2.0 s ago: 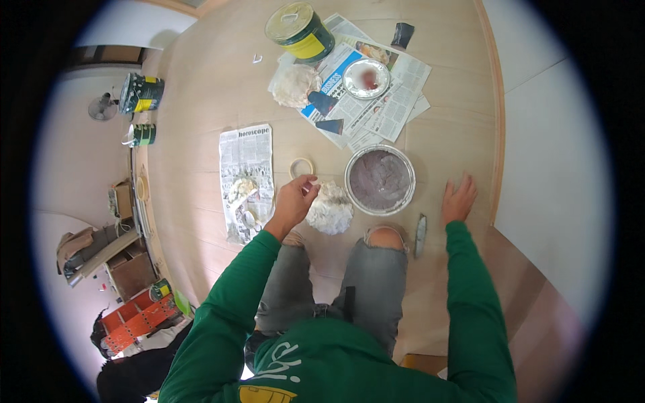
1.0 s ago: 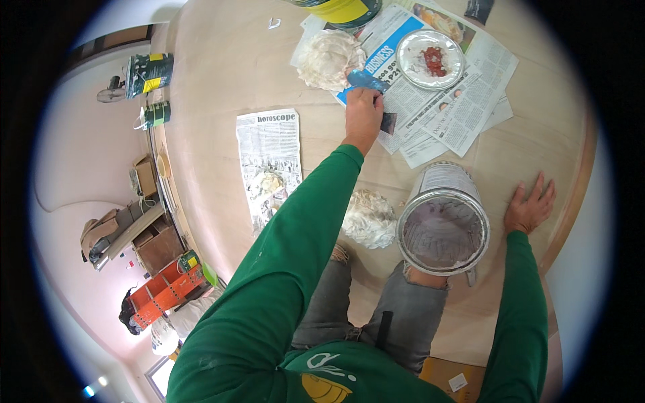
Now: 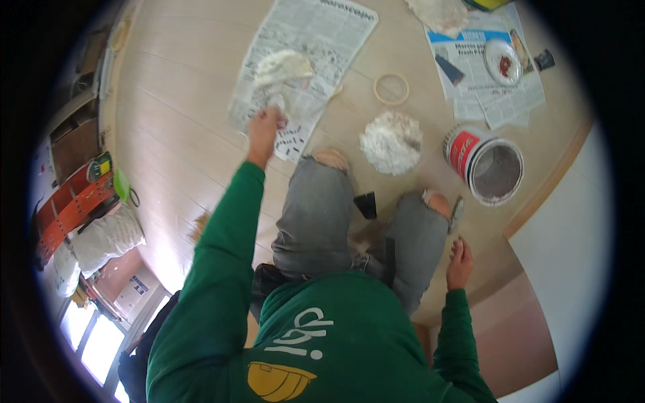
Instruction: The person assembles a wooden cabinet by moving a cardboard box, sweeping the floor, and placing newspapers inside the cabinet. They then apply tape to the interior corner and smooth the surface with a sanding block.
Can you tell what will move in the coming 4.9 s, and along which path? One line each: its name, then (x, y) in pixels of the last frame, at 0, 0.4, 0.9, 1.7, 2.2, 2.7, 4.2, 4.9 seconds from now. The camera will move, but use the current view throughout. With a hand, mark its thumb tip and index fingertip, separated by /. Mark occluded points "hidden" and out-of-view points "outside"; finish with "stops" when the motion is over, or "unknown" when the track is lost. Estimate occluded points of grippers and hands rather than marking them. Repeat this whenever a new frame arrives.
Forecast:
dark blue metal scraper blade: (366, 206) (369, 199) (375, 198) (292, 134) stops
green and yellow paint can: (488, 4) (488, 4) (488, 4) (488, 4) (488, 4) (488, 4) outside outside
wooden stirring stick: (334, 94) (334, 94) (334, 94) (334, 94) (262, 99) (270, 79) hidden hidden
left hand: (278, 109)/(282, 114) (303, 178)/(287, 159) (329, 218)/(299, 179) (296, 142)/(282, 135) (232, 93)/(226, 91) (292, 99)/(284, 87) outside outside
right hand: (462, 242)/(459, 238) (368, 199)/(386, 194) (367, 203)/(381, 199) (398, 217)/(404, 214) (411, 230)/(429, 214) (485, 219)/(497, 218) (519, 148)/(534, 153) (521, 147)/(535, 151)

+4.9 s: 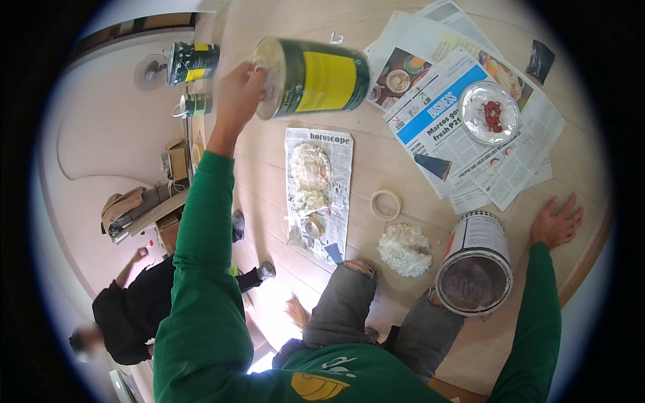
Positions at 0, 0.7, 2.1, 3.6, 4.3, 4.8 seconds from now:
narrow dark blue scraper blade: (432, 166) (432, 166) (432, 166) (432, 166) (336, 217) (336, 219)
green and yellow paint can: (310, 79) (290, 123) stops
round can lid with red paste: (489, 113) (489, 113) (305, 233) stops
left hand: (265, 71)/(265, 73) (372, 96)/(368, 92) (311, 245)/(310, 241) (367, 187)/(360, 178) (340, 195)/(330, 193) (418, 70)/(379, 32)

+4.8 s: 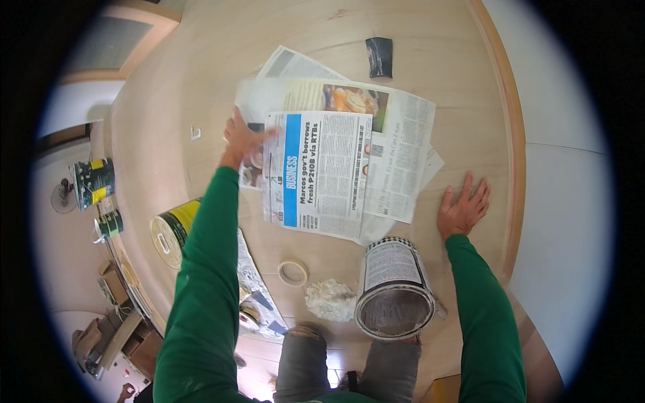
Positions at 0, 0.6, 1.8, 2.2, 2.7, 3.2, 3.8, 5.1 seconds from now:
stack of newspapers with blue banner: (338, 156) (303, 173) (454, 352) (451, 324) (453, 315) (453, 316) (455, 319) (473, 320)
left hand: (278, 134)/(235, 109) (235, 196)/(229, 186) (451, 342)/(457, 331) (413, 354)/(415, 342) (377, 353)/(378, 341) (376, 355)/(376, 342) (357, 351)/(357, 339) (341, 346)/(340, 335)
right hand: (452, 189)/(473, 173) (450, 186)/(473, 170) (463, 393)/(463, 379) (442, 364)/(451, 369) (438, 350)/(443, 353) (436, 353)/(440, 357) (445, 363)/(443, 360) (468, 344)/(462, 339)

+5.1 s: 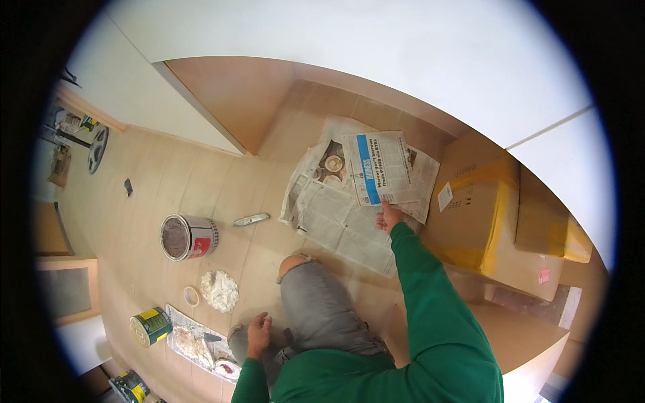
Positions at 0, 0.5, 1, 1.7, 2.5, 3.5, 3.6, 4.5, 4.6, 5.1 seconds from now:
left hand: (270, 318)/(267, 314) (269, 312)/(266, 308) (274, 315)/(270, 311) (275, 255)/(268, 241) (335, 170)/(335, 148) (332, 194)/(331, 172) (332, 196)/(330, 175) (331, 190)/(331, 169) stops
right hand: (386, 200)/(381, 207) (366, 239)/(373, 220) (362, 219)/(363, 197) (355, 210)/(357, 186) (381, 174)/(386, 156) (407, 157)/(412, 146) (406, 156)/(411, 145) (410, 147)/(416, 140) (411, 149)/(416, 142) (416, 158)/(419, 150)

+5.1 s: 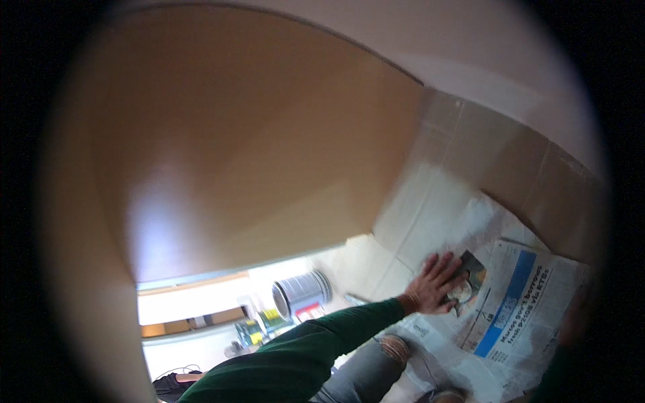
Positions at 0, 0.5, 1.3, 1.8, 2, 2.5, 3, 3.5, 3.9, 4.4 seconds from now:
roll of masking tape: (301, 321) (301, 321) (301, 321) (311, 318) (313, 324) outside outside outside outside outside
left hand: (454, 303)/(466, 273) (460, 303)/(473, 272) (335, 394)/(333, 373) (316, 318)/(310, 318) (315, 324)/(315, 323) (284, 398)/(277, 391) outside outside outside outside
right hand: (587, 287)/(599, 270) (477, 326)/(496, 310) (466, 312)/(473, 295) outside outside outside outside outside outside outside

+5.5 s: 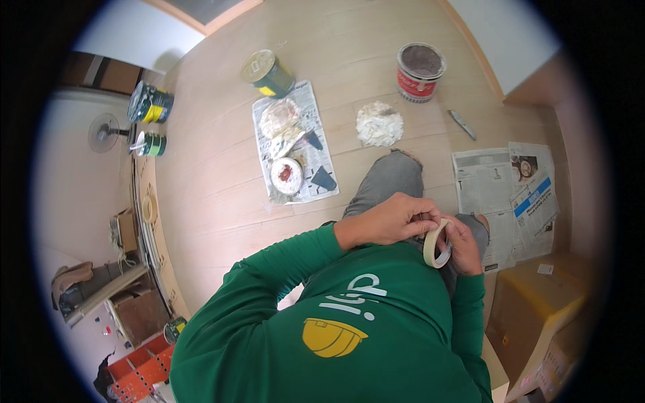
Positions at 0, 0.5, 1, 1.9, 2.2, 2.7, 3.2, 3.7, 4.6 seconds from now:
dark blue metal scraper blade: (324, 179) (322, 177) (362, 153) (538, 192) (561, 164) (554, 127) (549, 116) stops
roll of masking tape: (438, 244) (464, 210) (475, 194) (473, 176) stops
left hand: (430, 219)/(430, 218) (330, 180)/(316, 194) (354, 156)/(357, 160) (523, 131)/(527, 122) (528, 133)/(535, 125) stops
right hand: (450, 221)/(432, 216) (478, 209)/(470, 208) (478, 204)/(484, 203) (536, 201)/(541, 206) (556, 170)/(561, 171) (546, 139)/(551, 131) (546, 126)/(549, 119) stops

